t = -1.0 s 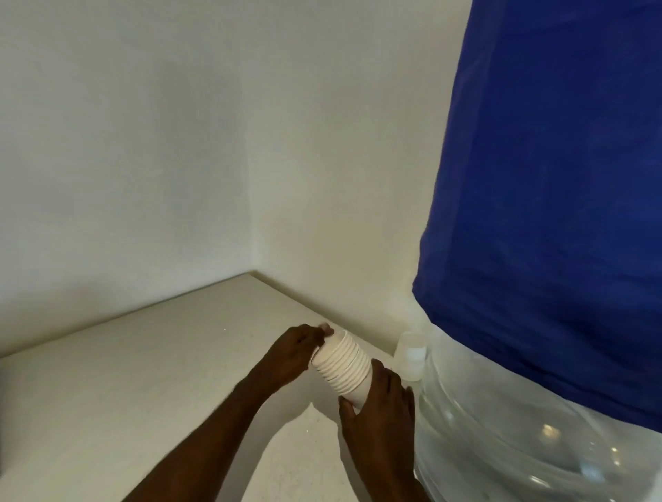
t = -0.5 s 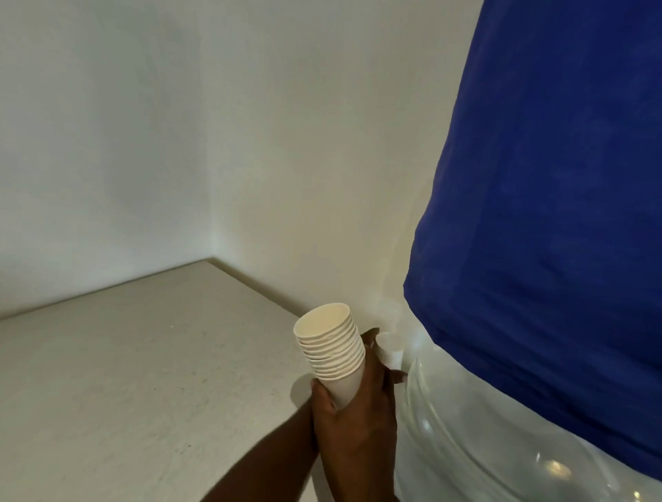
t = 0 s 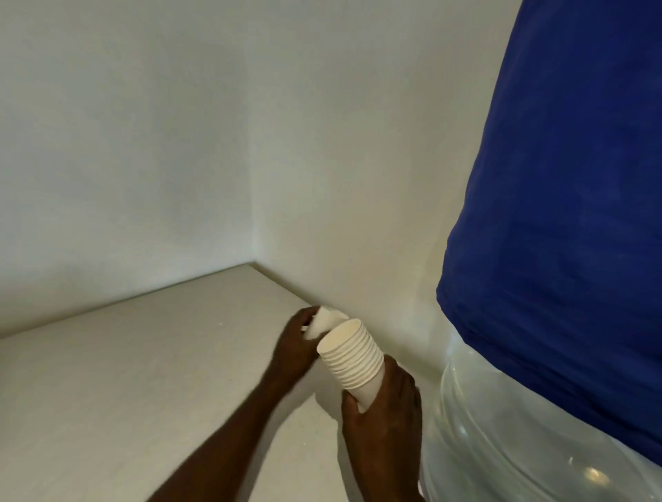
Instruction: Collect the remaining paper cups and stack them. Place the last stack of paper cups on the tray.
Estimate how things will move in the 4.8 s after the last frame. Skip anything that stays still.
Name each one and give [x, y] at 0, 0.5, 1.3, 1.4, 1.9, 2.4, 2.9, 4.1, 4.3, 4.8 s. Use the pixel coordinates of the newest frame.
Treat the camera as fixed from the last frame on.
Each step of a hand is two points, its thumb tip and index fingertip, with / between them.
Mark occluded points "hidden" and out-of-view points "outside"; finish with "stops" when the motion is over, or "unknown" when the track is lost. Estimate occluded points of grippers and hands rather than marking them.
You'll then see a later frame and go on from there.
stack of white paper cups: [354, 361] [273, 413] outside outside hidden hidden hidden outside stops
white paper cup: [325, 321] [250, 371] hidden hidden hidden hidden hidden hidden hidden hidden
left hand: [330, 330]/[326, 314] [275, 366]/[276, 338] outside outside unknown
right hand: [340, 404]/[378, 367] [273, 456]/[302, 392] outside/[226, 486] outside unknown

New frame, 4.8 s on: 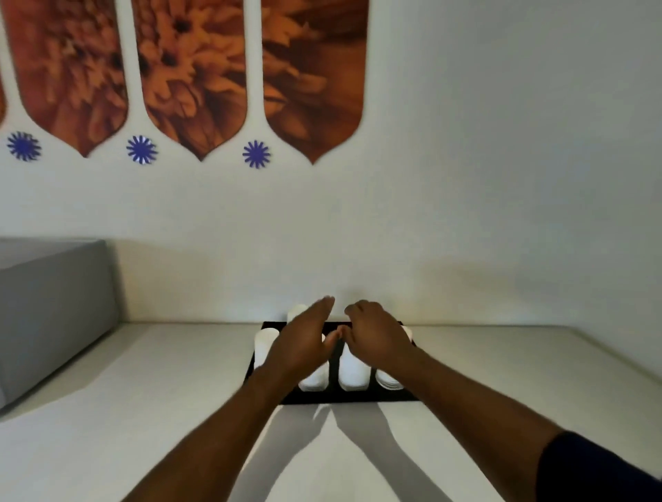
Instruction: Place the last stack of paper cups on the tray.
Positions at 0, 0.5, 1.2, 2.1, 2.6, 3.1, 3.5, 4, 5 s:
white paper cup: hidden hidden hidden hidden hidden hidden outside [494, 402] [407, 333]
left hand: [341, 329]/[331, 295] [525, 490]/[489, 413] unknown
right hand: [343, 326]/[350, 314] [543, 468]/[536, 433] unknown

